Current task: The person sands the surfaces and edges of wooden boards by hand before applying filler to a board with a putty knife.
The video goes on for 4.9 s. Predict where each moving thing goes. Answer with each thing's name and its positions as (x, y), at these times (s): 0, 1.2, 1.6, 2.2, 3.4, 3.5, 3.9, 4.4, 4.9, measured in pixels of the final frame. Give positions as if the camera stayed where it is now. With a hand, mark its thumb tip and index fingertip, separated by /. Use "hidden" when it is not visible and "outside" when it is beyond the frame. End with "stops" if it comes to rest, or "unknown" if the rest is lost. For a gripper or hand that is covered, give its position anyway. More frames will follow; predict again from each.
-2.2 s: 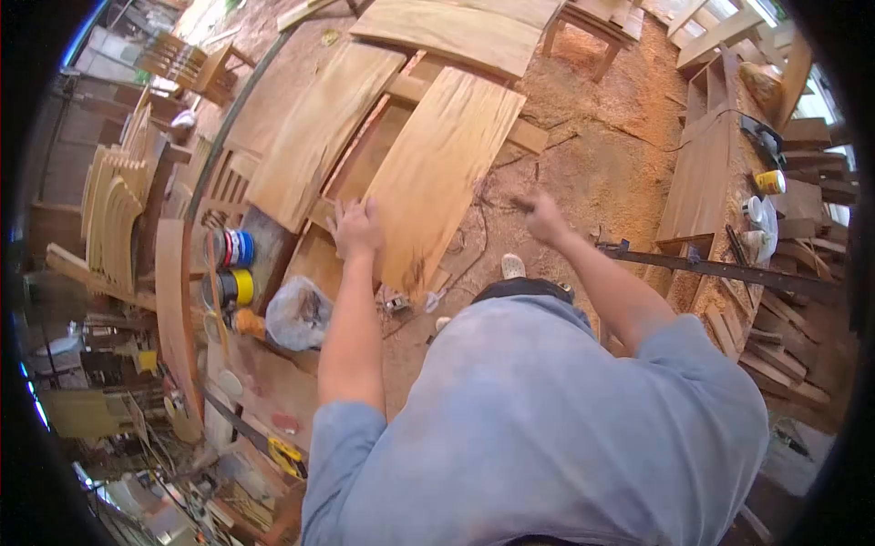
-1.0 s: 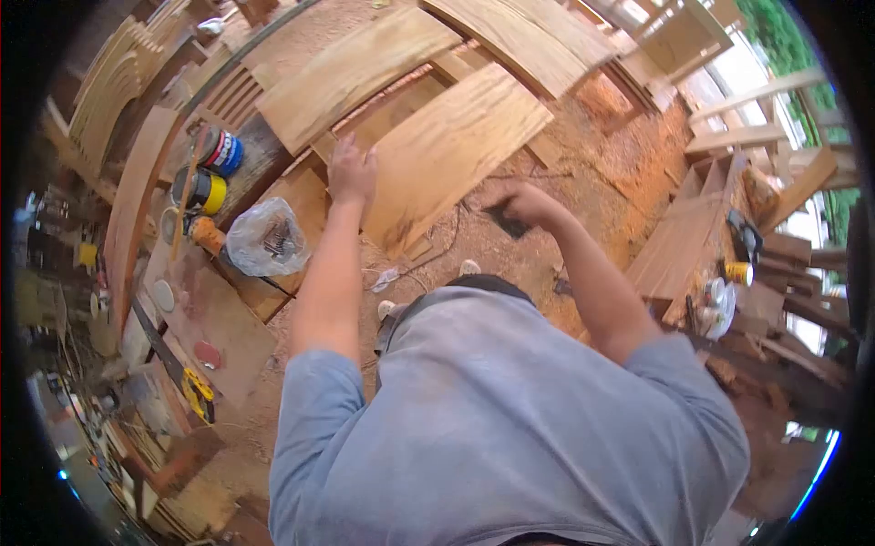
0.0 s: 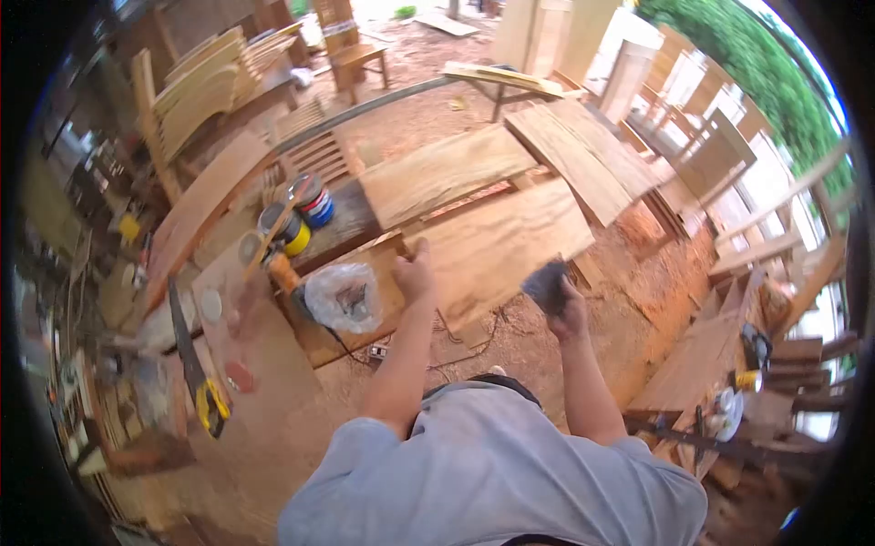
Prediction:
light wooden board: (495, 248) (513, 279) (504, 285) (513, 288) (512, 293) (511, 293) (519, 289) (518, 290) (492, 301)
dark flat putty scraper: (547, 287) (581, 330) (589, 291) (592, 296) (624, 299) (633, 306) (592, 269) (590, 271) (585, 267)
left hand: (425, 241)/(414, 253) (451, 331)/(455, 312) (491, 239)/(472, 250) (492, 238)/(475, 252) (492, 242)/(473, 259) (488, 242)/(470, 260) (488, 247)/(471, 265) (485, 246)/(469, 265) (429, 196)/(438, 200)
right hand: (562, 274)/(549, 260) (587, 324)/(583, 315) (586, 294)/(590, 287) (589, 305)/(593, 288) (630, 296)/(628, 292) (647, 308)/(638, 302) (607, 279)/(596, 272) (593, 279)/(576, 267) (594, 271)/(577, 261)

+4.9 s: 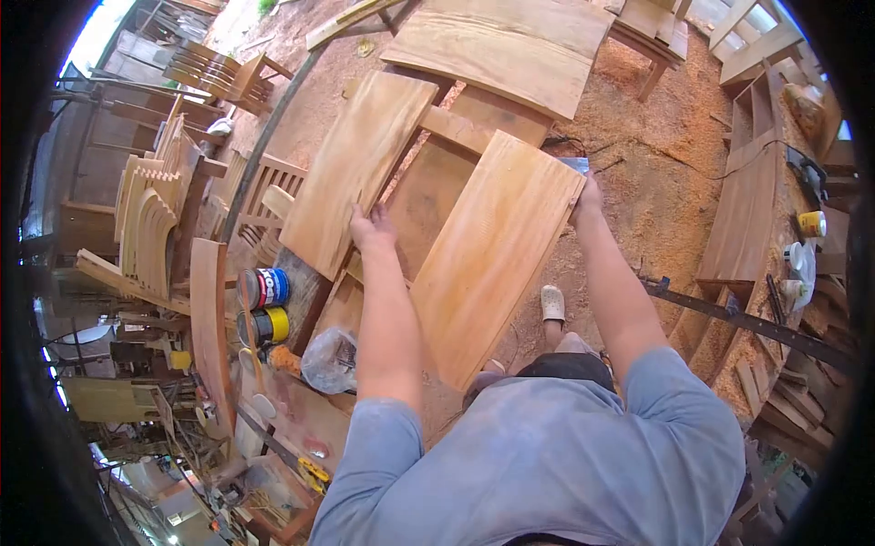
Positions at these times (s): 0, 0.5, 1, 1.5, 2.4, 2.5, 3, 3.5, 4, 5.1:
light wooden board: (492, 253) (493, 253) (510, 255) stops
dark flat putty scraper: (576, 167) (595, 171) (643, 200) (604, 190) (604, 197) (603, 195) (614, 198) (606, 185) (608, 188) (610, 213)
left hand: (354, 203)/(367, 198) (448, 217)/(444, 236) (461, 213)/(448, 232) (449, 213)/(442, 235) stops
right hand: (589, 168)/(563, 164) (609, 169)/(596, 166) (649, 197)/(644, 176) (613, 203)/(603, 189) (615, 210)/(601, 197) (612, 207)/(600, 193) (621, 210)/(607, 196) (613, 197)/(604, 180) (609, 197)/(602, 183) (608, 225)/(605, 204)

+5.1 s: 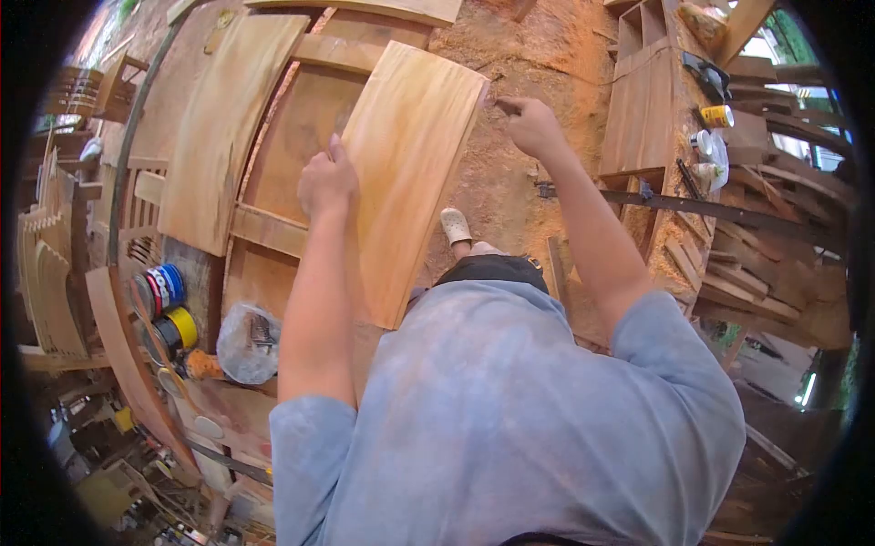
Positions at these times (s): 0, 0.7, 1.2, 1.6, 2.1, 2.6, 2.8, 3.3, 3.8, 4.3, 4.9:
dark flat putty scraper: (507, 106) (498, 94) (492, 85) (501, 83) (492, 81) (485, 107) (489, 122) (485, 121) (494, 81) (486, 101) (482, 143)
right hand: (507, 118)/(500, 99) (502, 134)/(496, 110) (498, 95)/(494, 92) (513, 95)/(494, 86) (503, 92)/(490, 83) (490, 128)/(485, 121) (499, 133)/(486, 115) (487, 145)/(484, 115) (503, 90)/(495, 84) (497, 110)/(482, 105) (489, 157)/(479, 138)

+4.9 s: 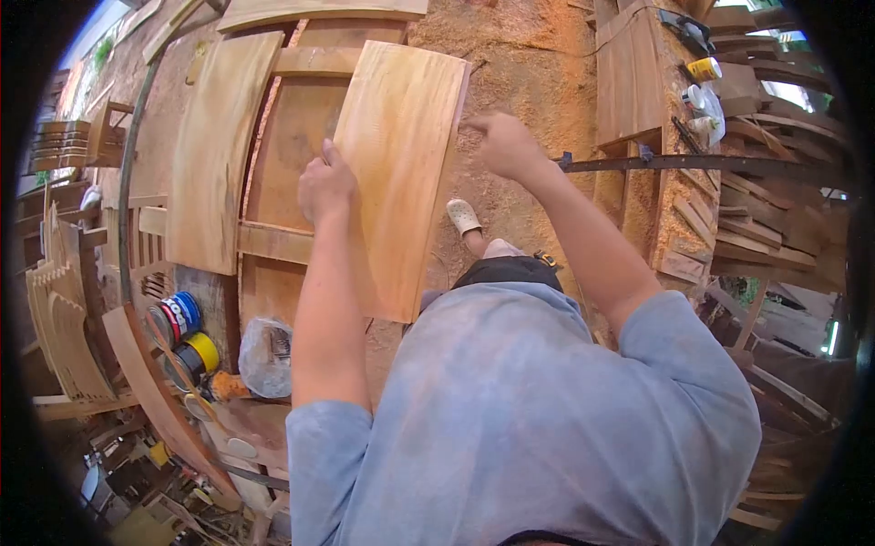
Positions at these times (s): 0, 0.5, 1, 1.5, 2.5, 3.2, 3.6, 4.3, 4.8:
dark flat putty scraper: (473, 126) (464, 106) (493, 91) (475, 76) (474, 147) (461, 160) (468, 99) (463, 155) (459, 195)
right hand: (482, 138)/(469, 121) (462, 140)/(462, 108) (498, 104)/(488, 89) (482, 82)/(478, 80) (485, 163)/(474, 146) (477, 174)/(469, 153) (481, 107)/(476, 104) (451, 188)/(449, 178) (468, 207)/(464, 191)

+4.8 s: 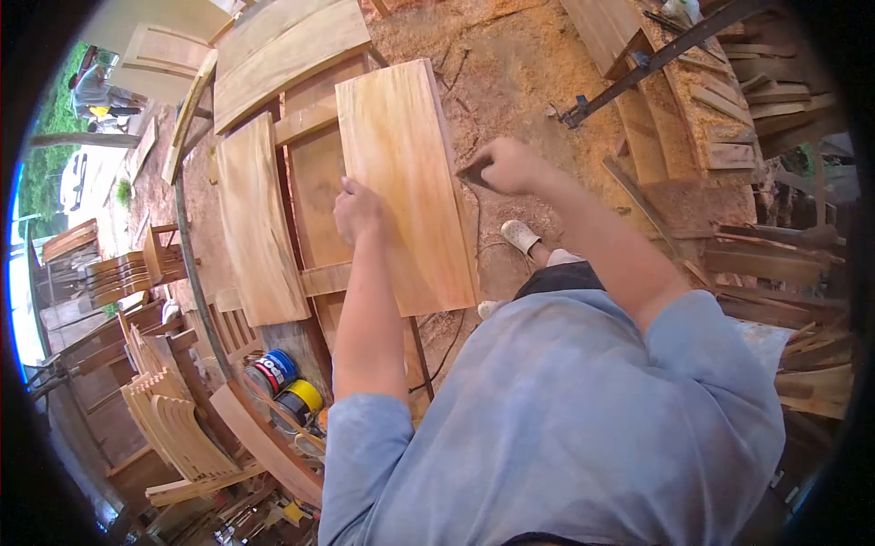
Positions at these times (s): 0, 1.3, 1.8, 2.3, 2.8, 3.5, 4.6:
dark flat putty scraper: (473, 173) (451, 128) (474, 188) (468, 177) (421, 352) (366, 460) (378, 455)
left hand: (345, 179)/(354, 196) (343, 179)/(352, 197) (335, 187)/(343, 199) outside outside (475, 458)/(487, 446) (473, 449)/(484, 439)
right hand: (484, 180)/(477, 168) (464, 143)/(454, 137) (487, 189)/(474, 181) (466, 157)/(436, 161) (411, 355)/(394, 352) (367, 457)/(369, 458) (382, 461)/(372, 446)

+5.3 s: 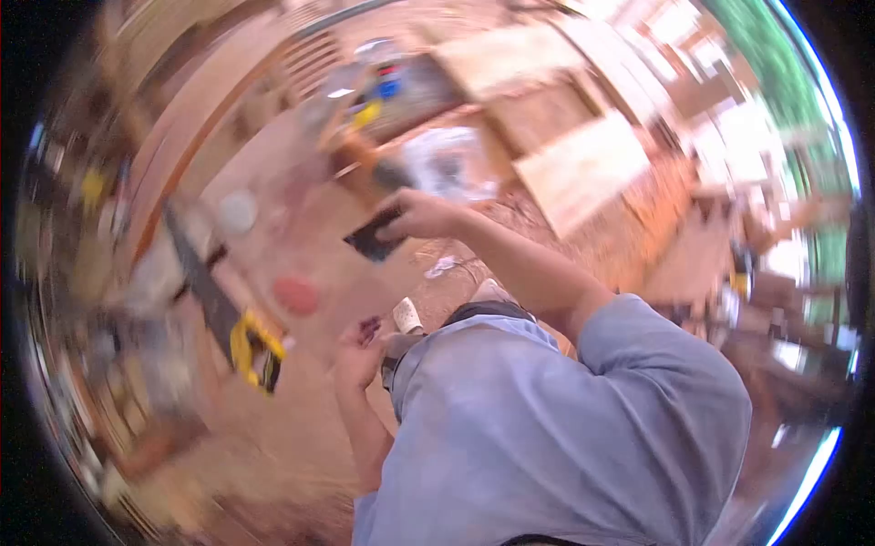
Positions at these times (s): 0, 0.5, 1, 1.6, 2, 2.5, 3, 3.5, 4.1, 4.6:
dark flat putty scraper: (375, 235) (624, 234) (610, 199) (631, 189) (621, 191) (610, 203) (616, 205) (588, 226) (619, 196) (599, 213)
left hand: (380, 324)/(375, 316) (553, 143)/(539, 144) (566, 138)/(539, 145) (565, 137)/(537, 141) stops
right hand: (385, 236)/(370, 229) (623, 234)/(623, 225) (596, 211)/(611, 196) (633, 197)/(629, 193) (628, 200)/(621, 194) (616, 216)/(606, 208) (610, 220)/(614, 204) (590, 236)/(594, 222) (625, 202)/(619, 200) (601, 221)/(593, 218)

